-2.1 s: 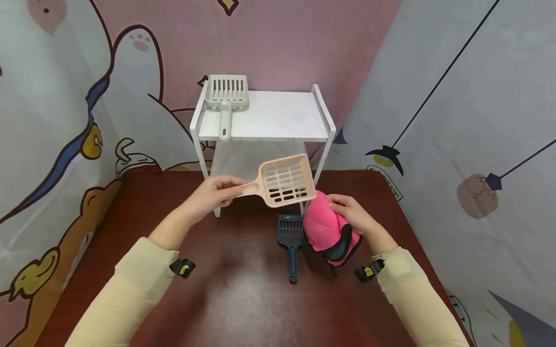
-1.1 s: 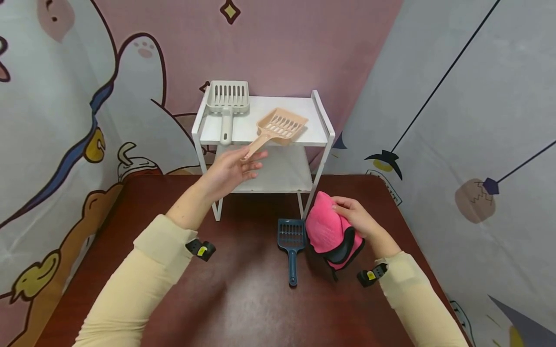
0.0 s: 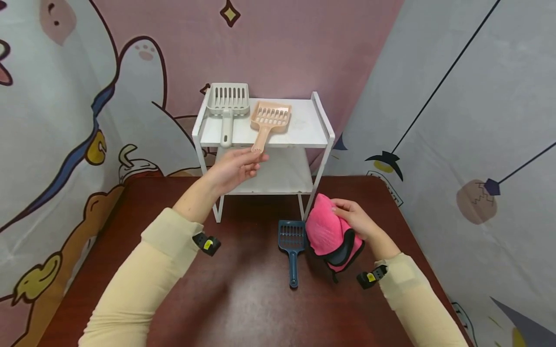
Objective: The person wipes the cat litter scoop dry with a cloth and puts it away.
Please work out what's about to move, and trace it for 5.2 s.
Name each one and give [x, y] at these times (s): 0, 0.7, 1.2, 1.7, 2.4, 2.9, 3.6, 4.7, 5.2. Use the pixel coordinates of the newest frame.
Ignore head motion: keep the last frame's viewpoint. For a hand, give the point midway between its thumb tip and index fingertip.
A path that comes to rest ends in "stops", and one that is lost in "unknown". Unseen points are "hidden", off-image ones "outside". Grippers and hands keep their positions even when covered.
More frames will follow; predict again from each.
peach cat litter scoop: [268, 122] [269, 116] [267, 111] stops
dark blue cat litter scoop: [292, 245] [292, 245] [292, 245] [292, 245] [292, 245] [292, 245] [292, 245] [280, 242] [270, 237]
left hand: [268, 151] [278, 148] [275, 144] [274, 170] [281, 239] [289, 257] [297, 261] [270, 247] [257, 243]

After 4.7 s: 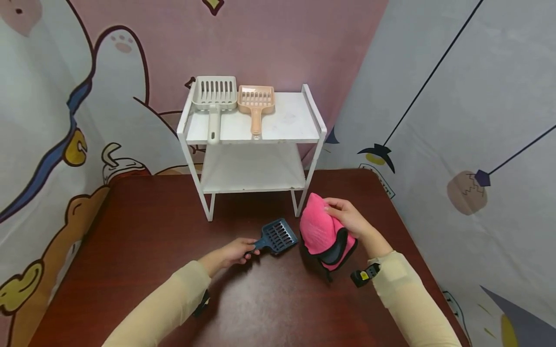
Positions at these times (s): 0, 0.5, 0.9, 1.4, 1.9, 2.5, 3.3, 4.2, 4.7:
dark blue cat litter scoop: [273, 240] [263, 236] [262, 230] [267, 231] [267, 224] [270, 232] [267, 230] [271, 240] [270, 238]
pink and black cloth: [327, 231] [327, 229] [320, 226] [302, 234] [294, 241] [296, 248] [322, 243] [286, 228] [296, 240]
left hand: [263, 245] [249, 242] [246, 235] [254, 232] [257, 229] [259, 235] [251, 229] [259, 232] [254, 233]
right hand: [327, 206] [327, 204] [318, 201] [293, 213] [279, 231] [285, 242] [310, 230] [279, 222] [288, 227]

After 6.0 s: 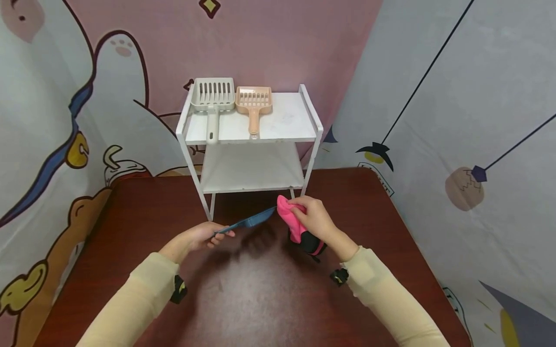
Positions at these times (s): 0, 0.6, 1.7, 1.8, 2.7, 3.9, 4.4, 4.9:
dark blue cat litter scoop: [251, 221] [252, 226] [252, 221] [252, 225] [265, 246] [270, 236] [268, 235] [258, 224]
pink and black cloth: [298, 228] [281, 237] [308, 235] [308, 233] [288, 233] [277, 212] [283, 216] [303, 225]
left hand: [237, 233] [247, 235] [237, 233] [237, 235] [249, 240] [251, 231] [247, 231] [237, 225]
right hand: [295, 206] [276, 218] [305, 205] [306, 203] [280, 219] [280, 201] [283, 204] [300, 199]

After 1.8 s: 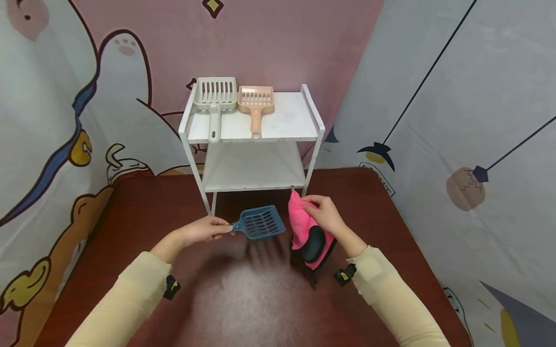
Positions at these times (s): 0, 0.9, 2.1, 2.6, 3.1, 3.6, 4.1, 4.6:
dark blue cat litter scoop: [254, 224] [266, 245] [272, 235] [270, 234] [260, 223] [262, 209] [293, 177] [307, 129]
pink and black cloth: [309, 232] [289, 231] [279, 211] [285, 215] [304, 224] [324, 224] [333, 233] [334, 234]
left hand: [239, 234] [251, 239] [253, 230] [248, 230] [239, 223] [243, 217] [272, 192] [293, 154]
right hand: [307, 203] [281, 218] [281, 200] [284, 203] [301, 198] [329, 200] [339, 206] [339, 209]

